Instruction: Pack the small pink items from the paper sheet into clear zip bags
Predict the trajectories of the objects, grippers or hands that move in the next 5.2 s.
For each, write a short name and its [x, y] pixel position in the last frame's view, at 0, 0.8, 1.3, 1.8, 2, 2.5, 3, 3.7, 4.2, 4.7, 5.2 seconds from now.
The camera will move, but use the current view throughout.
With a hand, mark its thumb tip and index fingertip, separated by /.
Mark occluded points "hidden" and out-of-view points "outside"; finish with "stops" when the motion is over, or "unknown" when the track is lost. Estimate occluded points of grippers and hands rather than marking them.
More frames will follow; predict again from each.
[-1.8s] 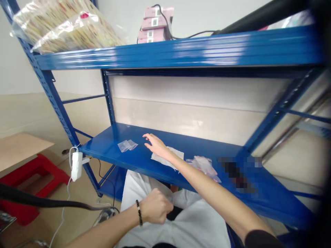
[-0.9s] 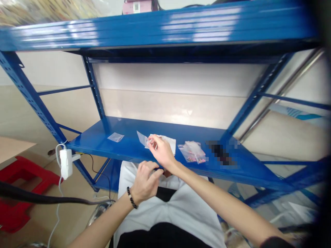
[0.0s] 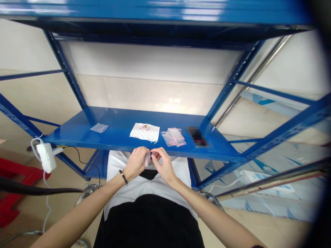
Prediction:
clear zip bag: [149, 160] [146, 169] [144, 167] [143, 164] [143, 164] [144, 166] hidden hidden [141, 159] [132, 152] [135, 154]
left hand: [147, 158]/[152, 153] [148, 169]/[148, 171] [146, 166]/[146, 164] [146, 167]/[149, 164] [142, 163]/[145, 160] [144, 165]/[145, 164] [144, 165]/[147, 163] [150, 173]/[151, 172] [143, 155]/[142, 158] [138, 144]/[135, 148] [144, 148]/[142, 150]
right hand: [154, 155]/[150, 153] [146, 168]/[145, 169] [150, 170]/[144, 172] [146, 173]/[143, 173] [147, 172]/[139, 169] [148, 171]/[140, 170] [147, 173]/[140, 171] [145, 180]/[146, 181] [153, 162]/[144, 161] [150, 127]/[149, 128] [148, 128]/[148, 129]

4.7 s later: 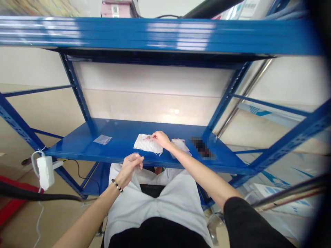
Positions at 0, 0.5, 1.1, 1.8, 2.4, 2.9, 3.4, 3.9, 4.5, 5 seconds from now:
clear zip bag: [138, 165] [142, 168] [145, 172] [143, 172] [145, 173] [143, 174] [145, 175] [146, 173] [145, 169] [144, 166]
left hand: [144, 157]/[140, 162] [150, 161]/[147, 163] [154, 169]/[151, 171] [151, 167]/[150, 171] [152, 165]/[152, 168] [154, 171]/[151, 170] [155, 176]/[154, 175] [154, 166]/[154, 167] [154, 167]/[153, 167] [152, 166]/[150, 165]
right hand: [153, 139]/[152, 140] [151, 140]/[152, 141] [144, 156]/[144, 157] [144, 161]/[144, 163] [154, 138]/[153, 139] [149, 138]/[149, 139] [147, 166]/[147, 166] [156, 137]/[155, 136] [149, 147]/[149, 147] [143, 158]/[143, 159]

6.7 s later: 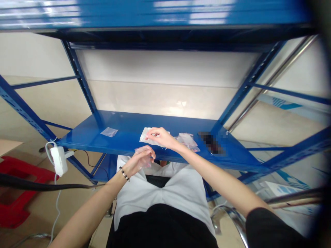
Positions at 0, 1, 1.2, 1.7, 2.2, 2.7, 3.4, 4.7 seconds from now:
clear zip bag: [144, 156] [144, 158] [145, 157] [150, 160] [149, 160] [156, 161] [152, 161] [147, 157]
left hand: [151, 150]/[152, 153] [149, 147]/[151, 150] [152, 149]/[152, 152] [159, 159]/[156, 161] [156, 155]/[156, 160] [162, 167]/[167, 161] [157, 154]/[161, 152] [140, 143]/[154, 148]
right hand: [147, 136]/[146, 140] [150, 131]/[150, 132] [147, 130]/[147, 130] [147, 152]/[148, 154] [150, 146]/[148, 150] [160, 148]/[160, 152] [160, 133]/[159, 135] [157, 131]/[155, 132]

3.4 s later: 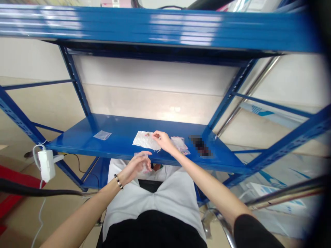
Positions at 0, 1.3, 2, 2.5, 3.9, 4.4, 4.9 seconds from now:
clear zip bag: [143, 163] [139, 160] [140, 160] [138, 160] [144, 170] [148, 175] [150, 178]
left hand: [147, 156]/[152, 155] [131, 145]/[146, 151] [133, 145]/[146, 151] [131, 145]/[144, 150] [138, 151]/[149, 158] [146, 157]/[156, 170] [152, 160]/[160, 175]
right hand: [152, 137]/[151, 138] [150, 135]/[148, 136] [149, 134]/[148, 135] [150, 133]/[149, 134] [156, 171]/[156, 170] [156, 166]/[156, 166] [153, 169]/[154, 172]

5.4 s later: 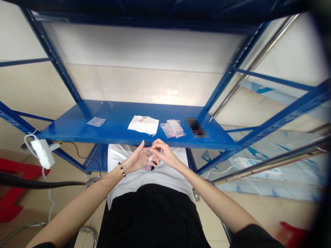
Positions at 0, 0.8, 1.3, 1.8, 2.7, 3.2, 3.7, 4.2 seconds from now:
clear zip bag: [149, 159] [149, 153] [148, 151] [150, 149] [150, 151] [150, 153] [150, 158] [150, 162]
left hand: [145, 141]/[157, 153] [148, 145]/[150, 150] [145, 141]/[145, 144] [146, 141]/[146, 144] [148, 144]/[149, 147] [151, 147]/[152, 151] [151, 150]/[152, 153] [152, 156]/[148, 164]
right hand: [151, 149]/[152, 153] [154, 147]/[155, 141] [155, 143]/[155, 145] [157, 141]/[157, 144] [155, 144]/[155, 148] [154, 146]/[155, 150] [152, 149]/[153, 154] [152, 157]/[154, 159]

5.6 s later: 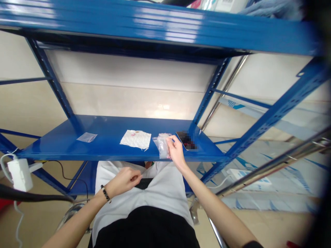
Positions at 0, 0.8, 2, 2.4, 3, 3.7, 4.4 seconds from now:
clear zip bag: [163, 146] [163, 139] stops
clear zip bag: [87, 137] [87, 137] [89, 137] [89, 137] [97, 144] [137, 156] [142, 166]
right hand: [167, 139]/[166, 141] [141, 131]/[139, 131] [102, 147]/[95, 147] [99, 143]/[96, 144] [97, 152]/[95, 152] [143, 162]/[145, 163] [145, 163]/[145, 156]

